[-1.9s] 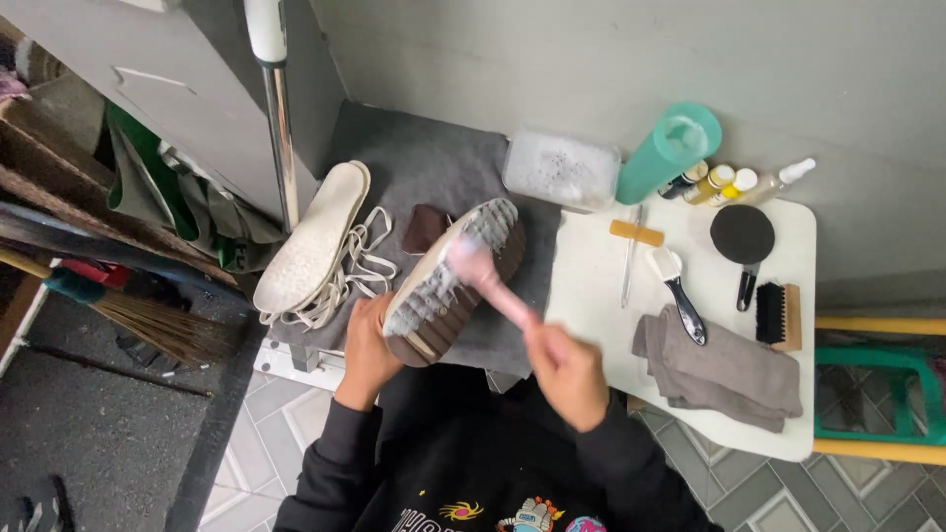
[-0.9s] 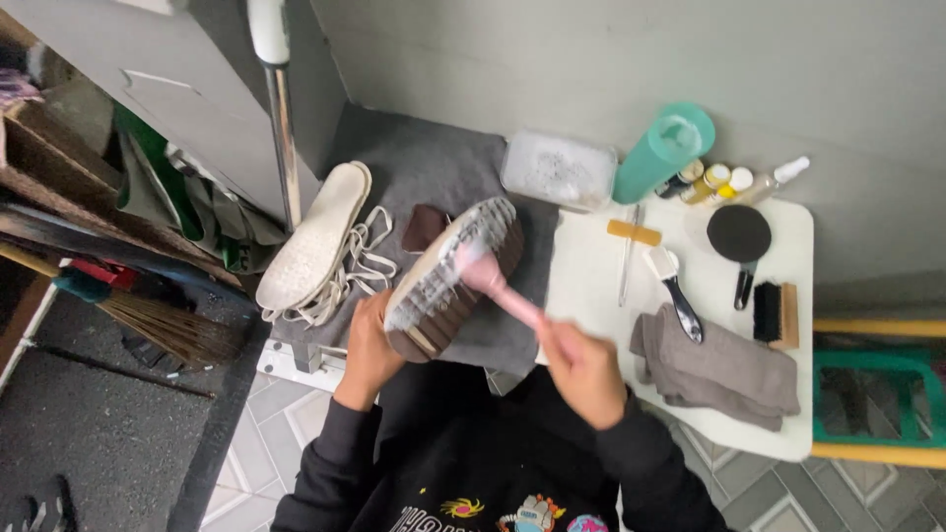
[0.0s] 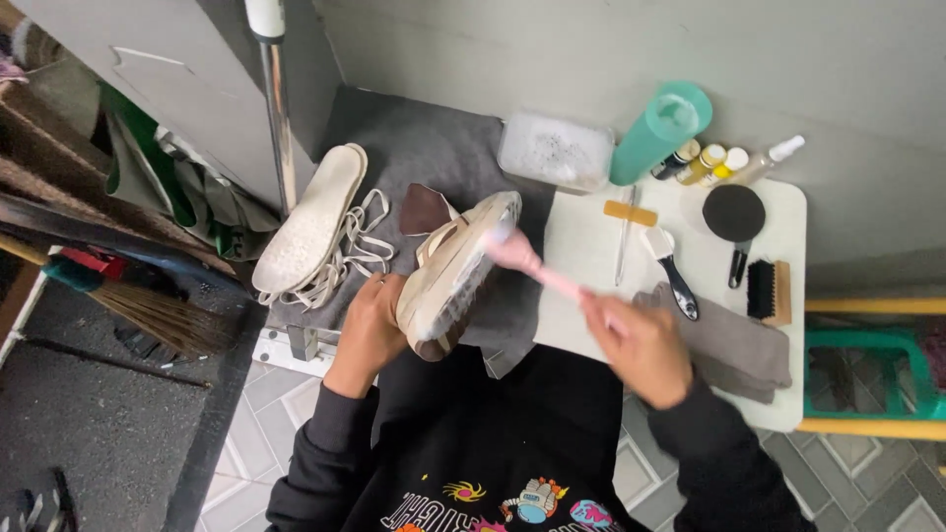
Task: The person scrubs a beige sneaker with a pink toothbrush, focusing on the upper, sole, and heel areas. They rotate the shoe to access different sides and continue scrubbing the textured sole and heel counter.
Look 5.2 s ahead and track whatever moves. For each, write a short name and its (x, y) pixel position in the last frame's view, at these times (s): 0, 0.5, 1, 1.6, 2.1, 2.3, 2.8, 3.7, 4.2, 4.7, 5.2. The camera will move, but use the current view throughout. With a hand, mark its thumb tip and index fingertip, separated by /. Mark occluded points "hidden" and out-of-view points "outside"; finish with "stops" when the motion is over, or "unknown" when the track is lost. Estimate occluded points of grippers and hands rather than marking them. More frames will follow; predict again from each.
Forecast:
beige sneaker: (454, 272) (455, 275) (452, 261) (449, 254) stops
pink brush: (547, 275) (531, 293) (492, 306) (507, 291) (509, 265) (501, 287) (536, 260) (504, 299) (533, 277) (507, 284) (491, 282)
left hand: (425, 316)/(406, 302) (422, 314)/(407, 302) (428, 309)/(406, 304) (433, 295)/(412, 299) (423, 299)/(412, 292) (419, 299)/(411, 294) (423, 308)/(414, 304) (427, 303)/(411, 315) (432, 304)/(411, 312) (433, 300)/(413, 313) (426, 309)/(405, 321)
right hand: (587, 312)/(587, 321) (579, 326)/(580, 337) (528, 340)/(528, 344) (542, 330)/(540, 338) (539, 299)/(537, 302) (530, 328)/(529, 334) (559, 292)/(557, 299) (533, 336)/(538, 350) (557, 312)/(555, 323) (533, 317)/(537, 334) (519, 312)/(526, 320)

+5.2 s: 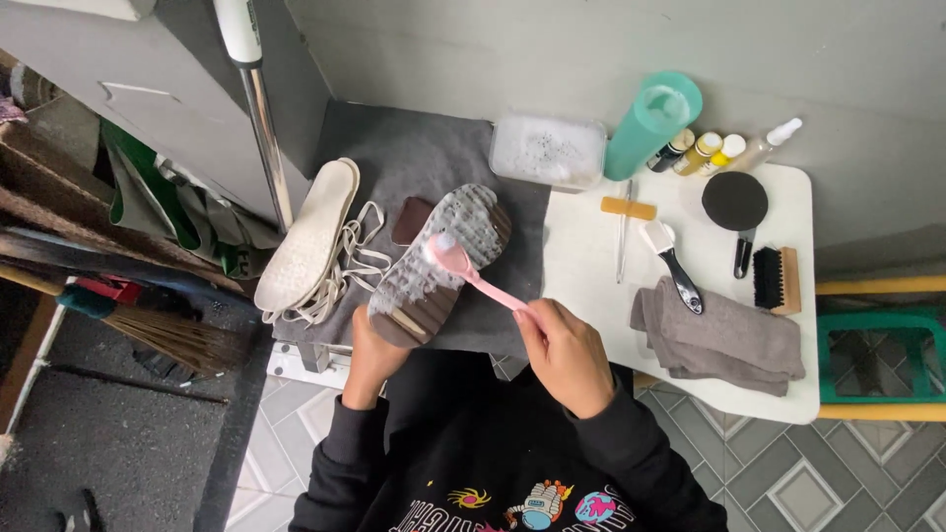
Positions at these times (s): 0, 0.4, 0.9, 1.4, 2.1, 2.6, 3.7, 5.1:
beige sneaker: (439, 263) (438, 265) (442, 263) (444, 258) (443, 253) (447, 257) (447, 257) (454, 249)
pink brush: (488, 287) (496, 316) (500, 324) (495, 315) (482, 322) (466, 326) (491, 368) (467, 331)
left hand: (425, 317)/(405, 331) (425, 317)/(413, 318) (427, 315)/(384, 328) (428, 308)/(388, 329) (427, 307)/(414, 315) (430, 313)/(390, 331) (437, 309)/(391, 329) (438, 311)/(409, 330)
right hand: (517, 315)/(526, 323) (527, 353)/(551, 365) (532, 362)/(550, 372) (525, 350)/(537, 349) (516, 353)/(528, 353) (501, 358)/(520, 361) (526, 403)/(548, 404) (503, 367)/(527, 372)

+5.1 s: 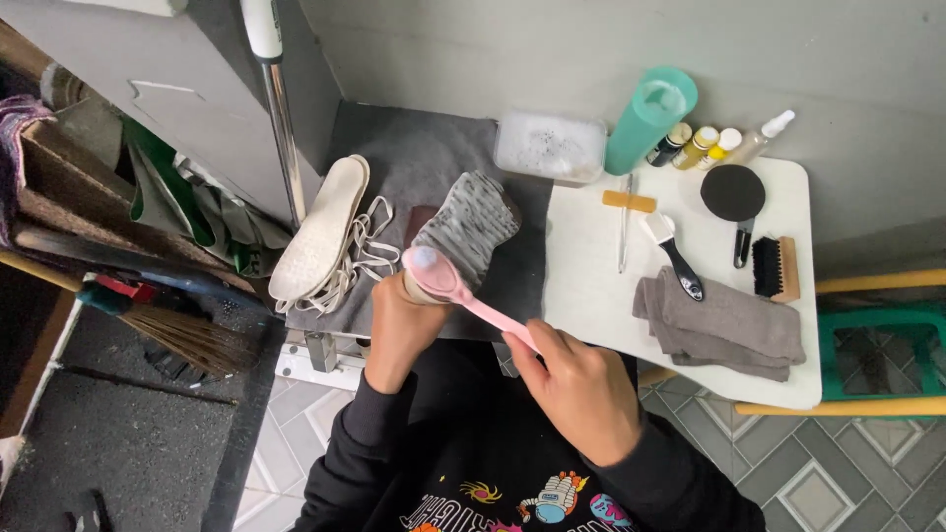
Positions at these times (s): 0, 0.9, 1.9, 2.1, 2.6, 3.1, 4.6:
beige sneaker: (463, 233) (467, 238) (457, 243) (452, 240) (444, 242) (442, 241) (431, 242)
pink brush: (476, 304) (482, 302) (480, 293) (484, 295) (486, 289) (480, 269) (477, 233)
left hand: (447, 294)/(420, 311) (456, 297)/(427, 311) (441, 297)/(406, 312) (438, 292)/(400, 309) (436, 288)/(427, 285) (434, 282)/(422, 281) (429, 277)/(413, 257)
right hand: (510, 338)/(533, 343) (519, 338)/(534, 328) (509, 325)/(526, 325) (515, 330)/(535, 327) (514, 321)/(532, 314) (505, 301)/(526, 295) (498, 260)/(520, 264)

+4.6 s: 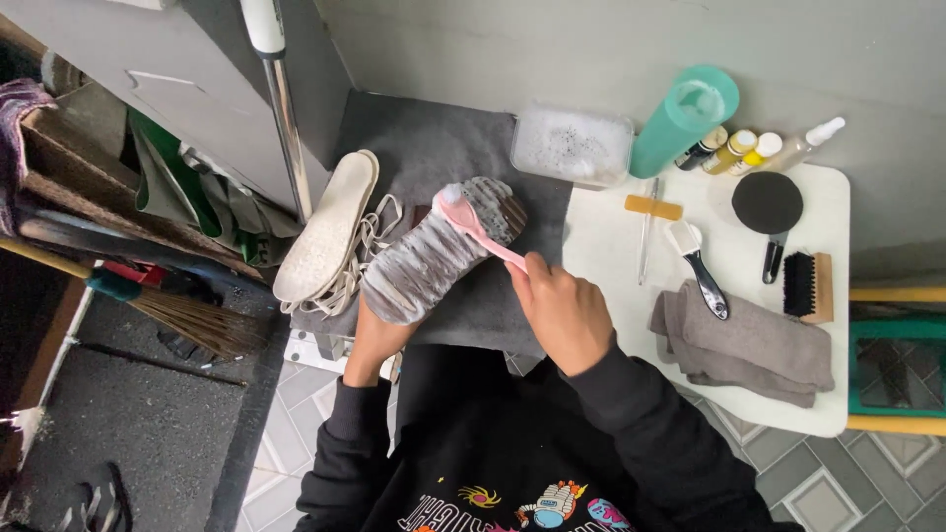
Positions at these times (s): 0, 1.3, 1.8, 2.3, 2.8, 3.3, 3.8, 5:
pink brush: (489, 242) (527, 244) (513, 211) (521, 204) (544, 213) (563, 230) (545, 253) (512, 284)
right hand: (510, 273)/(534, 276) (547, 271)/(569, 276) (535, 232)/(556, 248) (543, 227)/(565, 241) (568, 237)/(585, 250) (584, 250)/(599, 262) (572, 279)/(585, 288) (538, 311)/(538, 306)

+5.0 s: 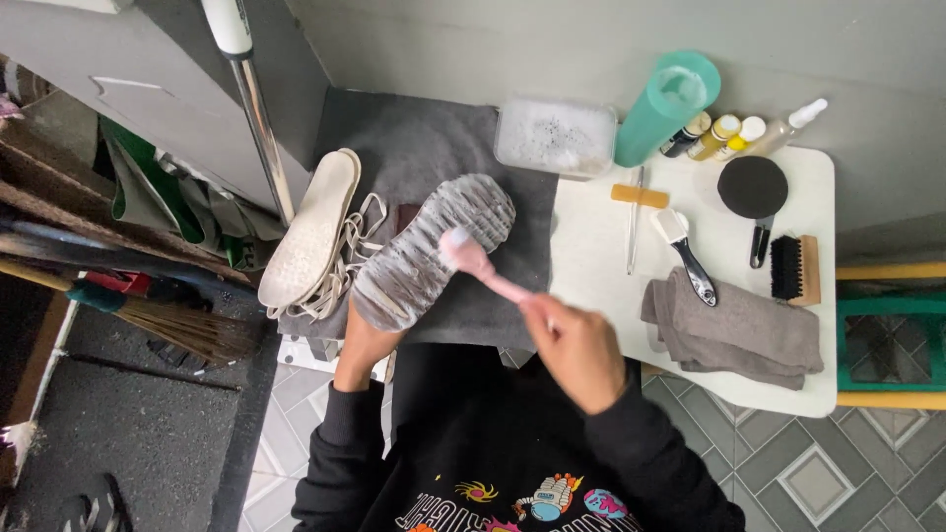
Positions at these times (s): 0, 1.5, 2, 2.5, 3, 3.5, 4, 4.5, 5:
beige sneaker: (433, 251) (430, 217) (452, 206) (477, 198) (464, 206) (476, 193) (510, 201) (523, 207) (528, 214)
pink brush: (500, 284) (537, 243) (549, 236) (564, 237) (606, 204) (590, 240) (624, 223) (624, 203) (604, 193)
left hand: (427, 294)/(402, 262) (457, 260)/(435, 247) (471, 253)/(434, 235) (467, 214)/(470, 198) (459, 219)/(440, 200) (473, 199)/(490, 190) (540, 212)/(547, 207) (560, 223)/(557, 245) (573, 228)/(541, 279)
right hand: (527, 311)/(527, 306) (567, 280)/(563, 283) (576, 273)/(572, 279) (590, 277)/(582, 286) (640, 250)/(633, 251) (626, 297)/(632, 292) (669, 285)/(686, 288) (663, 259)/(701, 278) (632, 236)/(673, 264)

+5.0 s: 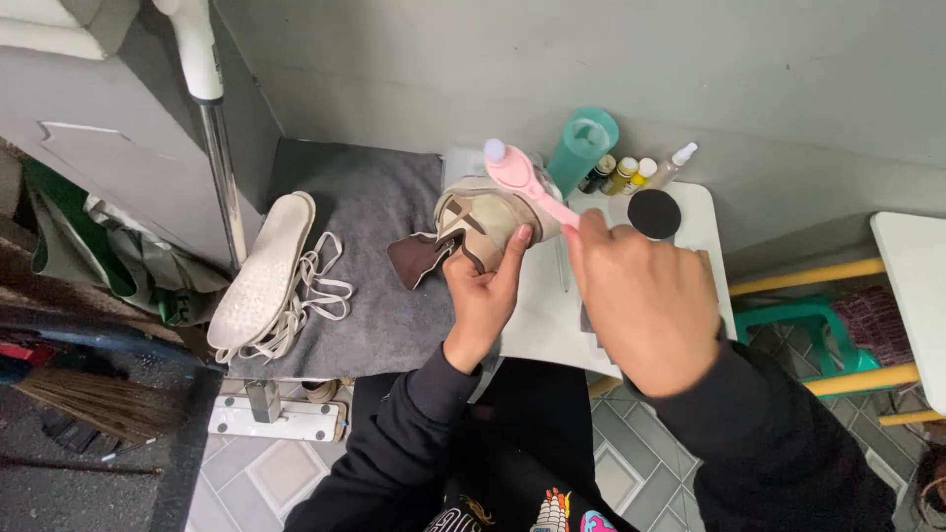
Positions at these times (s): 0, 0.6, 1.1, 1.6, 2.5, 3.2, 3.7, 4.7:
beige sneaker: (485, 222) (484, 219) (485, 222) (485, 219) (484, 220) (452, 198) (445, 192) (457, 190)
pink brush: (545, 201) (551, 200) (552, 204) (561, 203) (548, 202) (540, 230) (509, 203) (519, 180)
left hand: (523, 231)/(500, 278) (522, 230)/(491, 278) (530, 237)/(507, 278) (520, 235)/(493, 281) (509, 224)/(481, 278) (462, 194)/(465, 234) (456, 187)/(455, 187) (476, 188)/(472, 185)
right hand: (570, 234)/(605, 253) (580, 236)/(615, 256) (583, 238)/(610, 256) (585, 236)/(618, 255) (570, 238)/(602, 247) (564, 276)/(584, 267) (533, 244)/(543, 235) (542, 218)/(561, 215)

